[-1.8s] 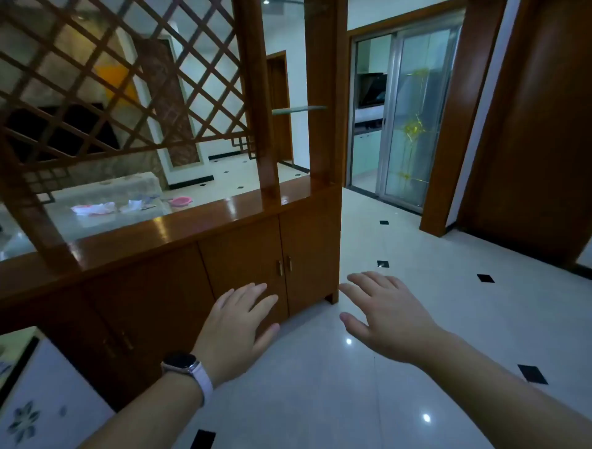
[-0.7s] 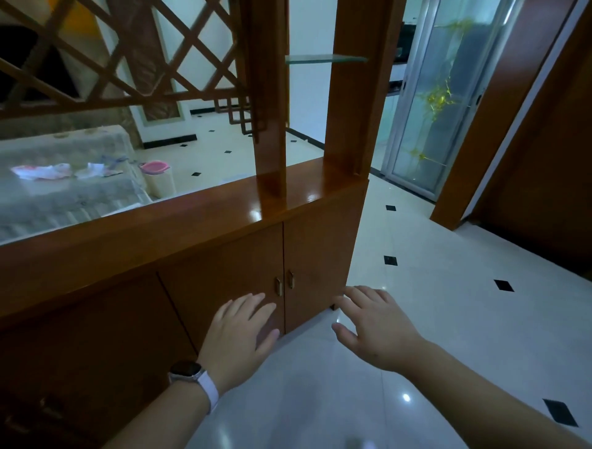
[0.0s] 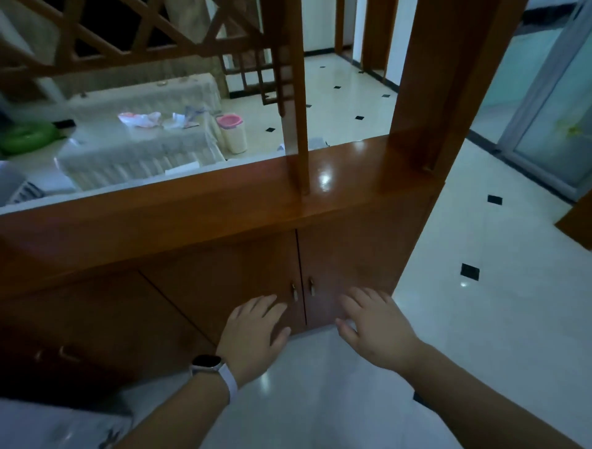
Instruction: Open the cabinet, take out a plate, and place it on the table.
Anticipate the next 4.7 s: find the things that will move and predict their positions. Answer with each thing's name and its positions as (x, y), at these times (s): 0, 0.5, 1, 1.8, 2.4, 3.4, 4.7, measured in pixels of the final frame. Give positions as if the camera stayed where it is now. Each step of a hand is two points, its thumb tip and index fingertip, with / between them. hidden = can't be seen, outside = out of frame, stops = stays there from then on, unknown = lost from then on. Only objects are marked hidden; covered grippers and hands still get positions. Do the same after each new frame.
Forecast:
brown wooden cabinet door: (227, 282) (227, 282) (227, 282) (236, 282) (230, 311) (203, 332) (159, 361)
brown wooden cabinet door: (359, 257) (359, 257) (359, 257) (370, 249) (385, 270) (403, 262) (421, 307)
left hand: (287, 328)/(283, 310) (288, 287)/(284, 280) (300, 292)/(300, 288) (302, 310)/(302, 308) (302, 356)/(298, 356) (267, 388)/(259, 393) (226, 429)/(215, 403)
right hand: (339, 321)/(343, 307) (320, 285)/(320, 278) (312, 288)/(316, 284) (317, 300)/(318, 304) (345, 340)/(349, 336) (383, 353)/(396, 341) (443, 358)/(443, 325)

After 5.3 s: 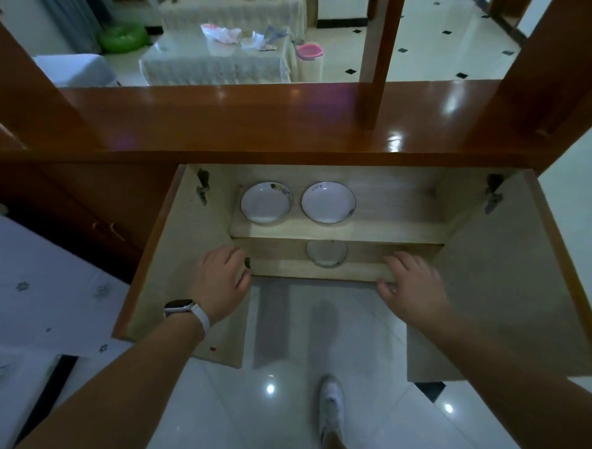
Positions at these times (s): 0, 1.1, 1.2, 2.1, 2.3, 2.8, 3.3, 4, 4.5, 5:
white plate with cartoon cats: (266, 203) (266, 203) (266, 203) (265, 201) (266, 203) (266, 210) (297, 218) (445, 375) outside hidden
left hand: (245, 272)/(241, 259) (258, 243)/(256, 233) (256, 240)/(254, 231) (254, 217)/(251, 217) (254, 218)/(250, 218) (251, 222)/(249, 213) (276, 232)/(276, 221) (386, 368)/(416, 338) outside unknown
right hand: (382, 283)/(390, 267) (299, 233)/(304, 225) (295, 230)/(300, 222) (277, 213)/(277, 215) (277, 216)/(278, 214) (283, 226)/(282, 215) (317, 240)/(318, 229) outside/(475, 435) outside unknown

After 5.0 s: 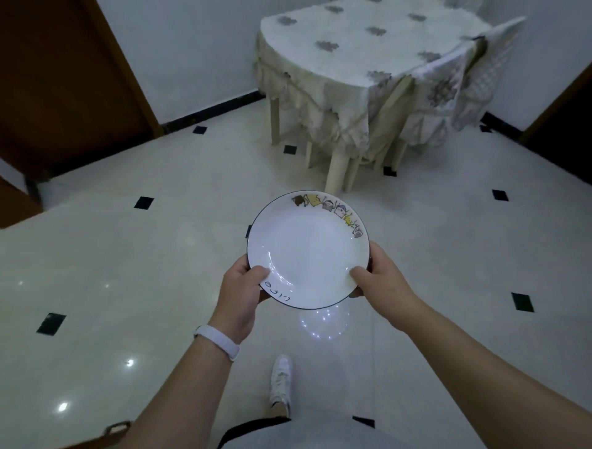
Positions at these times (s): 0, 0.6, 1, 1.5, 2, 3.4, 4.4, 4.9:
white plate with cartoon cats: (308, 250) (402, 176) (478, 154) (564, 111) (551, 80) outside outside outside
left hand: (266, 276)/(276, 259) (353, 192)/(366, 179) (423, 167)/(438, 156) (501, 127)/(515, 117) (505, 95)/(516, 88) (591, 23)/outside outside outside
right hand: (354, 271)/(344, 247) (433, 221)/(432, 197) (494, 199)/(498, 177) (574, 153)/(575, 135) (563, 115)/(565, 103) outside outside outside

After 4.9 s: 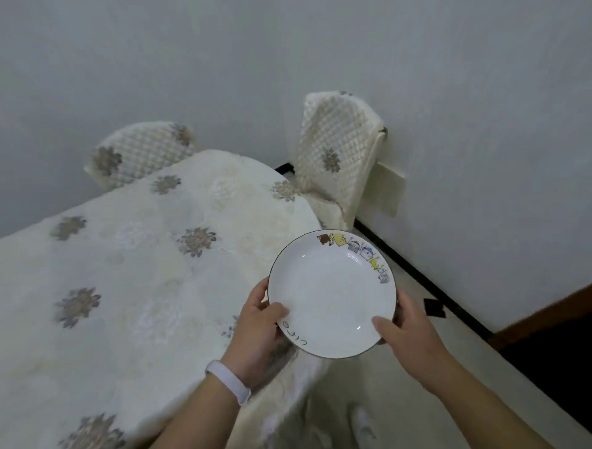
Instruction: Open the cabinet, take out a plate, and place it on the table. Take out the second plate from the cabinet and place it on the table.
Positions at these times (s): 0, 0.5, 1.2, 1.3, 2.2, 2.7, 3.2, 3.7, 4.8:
white plate with cartoon cats: (332, 293) (227, 294) (204, 306) (206, 307) (204, 310) (207, 309) (207, 309) (207, 309) hidden
left hand: (285, 315)/(288, 280) (187, 346)/(171, 311) (179, 342)/(168, 318) (182, 340)/(171, 318) (178, 340)/(167, 335) (184, 342)/(168, 336) outside outside unknown
right hand: (378, 323)/(371, 292) (278, 292)/(260, 271) (244, 301)/(234, 286) (245, 302)/(236, 285) (241, 295)/(239, 283) (229, 289)/(219, 277) (213, 392)/(197, 370) outside unknown

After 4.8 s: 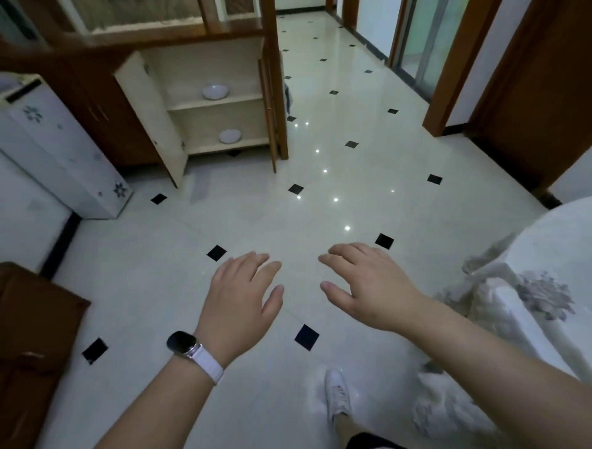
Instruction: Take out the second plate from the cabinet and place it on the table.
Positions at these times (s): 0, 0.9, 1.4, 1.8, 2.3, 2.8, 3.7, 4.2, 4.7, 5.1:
left hand: (275, 287)/(273, 269) (213, 173)/(209, 168) (156, 131)/(157, 129) (142, 108)/(142, 108) (158, 78)/(155, 78) (162, 70)/(160, 70) (171, 53)/(173, 55) (197, 83)/(198, 85) (205, 92)/(206, 93) (206, 94)/(208, 94)
right hand: (325, 283)/(325, 263) (250, 158)/(252, 156) (187, 115)/(193, 114) (171, 97)/(174, 94) (179, 67)/(183, 71) (178, 61)/(184, 66) (183, 50)/(191, 54) (210, 78)/(216, 81) (222, 90)/(226, 92) (223, 92)/(225, 94)

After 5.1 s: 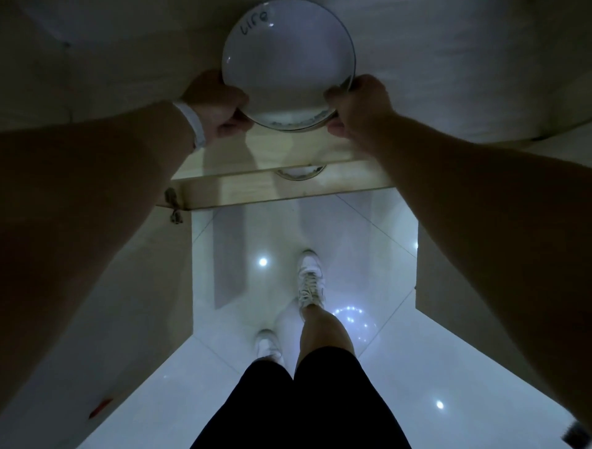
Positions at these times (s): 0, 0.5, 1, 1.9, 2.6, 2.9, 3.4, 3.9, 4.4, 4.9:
white plate with cartoon cats: (289, 65) (293, 81) (276, 137) hidden hidden hidden hidden hidden hidden hidden
left hand: (244, 101)/(252, 92) (245, 115)/(249, 93) (213, 182)/(203, 148) unknown
right hand: (329, 93)/(333, 91) (336, 119)/(340, 102) (344, 177)/(350, 155) unknown

